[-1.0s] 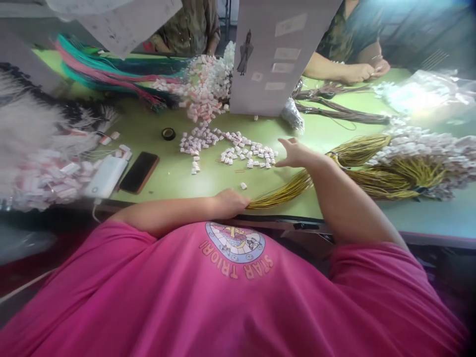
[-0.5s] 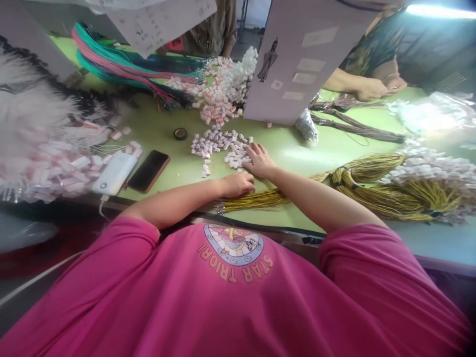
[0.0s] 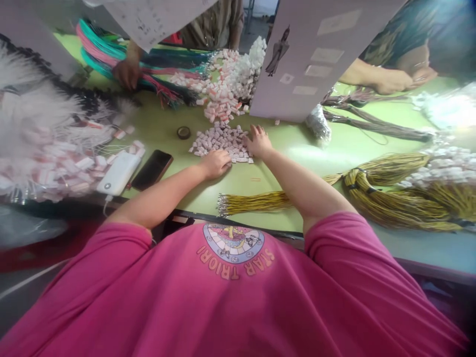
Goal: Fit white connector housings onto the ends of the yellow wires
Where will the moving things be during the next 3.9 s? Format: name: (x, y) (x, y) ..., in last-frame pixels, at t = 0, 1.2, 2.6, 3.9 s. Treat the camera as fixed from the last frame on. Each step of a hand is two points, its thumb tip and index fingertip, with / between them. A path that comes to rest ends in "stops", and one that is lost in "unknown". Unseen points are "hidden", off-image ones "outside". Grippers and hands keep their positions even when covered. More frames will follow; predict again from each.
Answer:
small bunch of yellow wires: hidden (233, 193) (246, 179) (244, 166)
right hand: (242, 137)/(249, 126) (238, 197)/(234, 193) (245, 189)/(249, 189) (239, 173)/(239, 175)

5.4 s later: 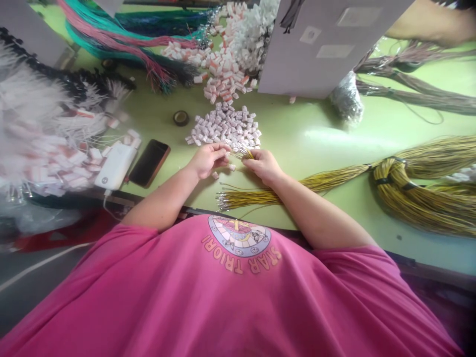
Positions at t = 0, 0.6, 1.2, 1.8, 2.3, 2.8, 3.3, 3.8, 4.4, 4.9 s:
small bunch of yellow wires: (248, 156) (251, 157) (249, 159) (257, 153) (253, 153) (254, 153) (259, 151) (257, 154) (254, 157) (253, 156)
white connector housing: hidden hidden hidden hidden hidden (194, 76) (242, 151) (243, 156) stops
left hand: (228, 152)/(229, 150) (234, 158)/(232, 155) (239, 163)/(238, 161) unknown
right hand: (244, 163)/(244, 164) (239, 161)/(245, 165) (239, 162)/(242, 166) (245, 156)/(247, 162) (244, 157)/(250, 164) (246, 157)/(249, 160) (250, 159)/(253, 158) (248, 162)/(248, 160) (243, 166)/(245, 163) (246, 161)/(246, 165)

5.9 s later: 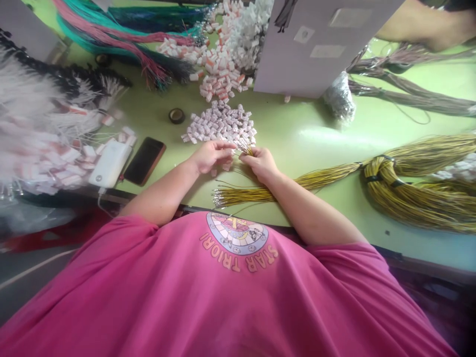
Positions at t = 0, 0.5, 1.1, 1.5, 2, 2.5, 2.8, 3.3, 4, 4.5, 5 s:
white connector housing: hidden hidden hidden (208, 151) (230, 149) (233, 151) (234, 151) (235, 152) stops
left hand: (233, 152)/(235, 149) (234, 155)/(232, 152) (236, 158)/(237, 156) (205, 159)/(205, 154) (233, 149)/(231, 150) (232, 153)/(231, 149) (234, 154)/(232, 150) (234, 154)/(232, 150) (238, 158)/(237, 156) (238, 158)/(236, 155) (239, 155)/(237, 152)

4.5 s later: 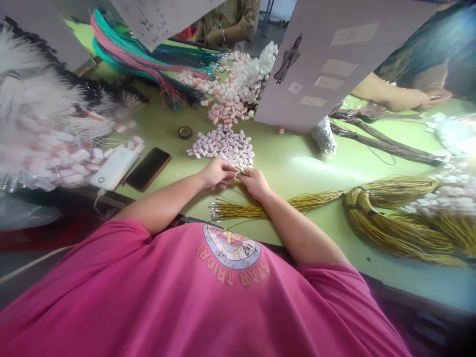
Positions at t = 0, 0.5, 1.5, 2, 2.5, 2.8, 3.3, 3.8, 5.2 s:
left hand: (238, 175)/(236, 173) (239, 172)/(237, 170) (233, 170)/(233, 166) (239, 174)/(238, 171) (230, 173)/(231, 170) (215, 191)/(213, 188) (230, 171)/(233, 167) (234, 171)/(232, 166) (206, 171)/(207, 165)

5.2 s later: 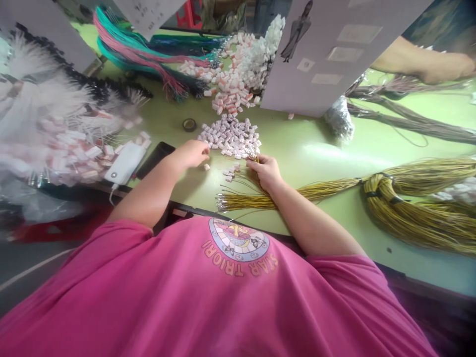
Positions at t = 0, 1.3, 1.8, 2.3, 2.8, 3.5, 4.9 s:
white connector housing: (209, 150) (240, 158) (240, 161) hidden hidden hidden hidden
white connector housing: hidden hidden hidden hidden (200, 145) (240, 159) hidden
left hand: (211, 162)/(212, 157) (240, 161)/(238, 157) (243, 162)/(239, 159) (212, 148)/(215, 145) (198, 147)/(200, 146) (240, 161)/(239, 157) (211, 152)/(209, 148)

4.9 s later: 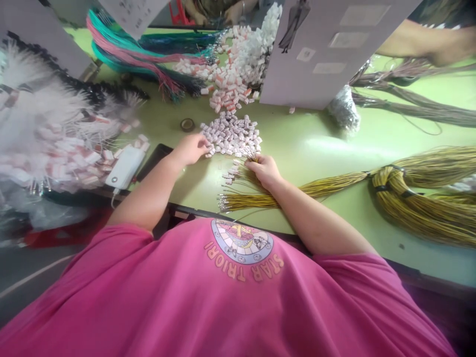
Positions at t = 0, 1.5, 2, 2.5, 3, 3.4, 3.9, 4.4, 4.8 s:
white connector housing: (207, 145) (234, 163) hidden hidden hidden hidden hidden hidden hidden
white connector housing: hidden hidden hidden hidden (214, 136) (241, 161) stops
left hand: (211, 152)/(209, 148) (230, 164)/(232, 159) (206, 139)/(205, 133) (207, 145)/(208, 138) (217, 142)/(217, 139) (240, 164)/(239, 161) (243, 167)/(240, 165) stops

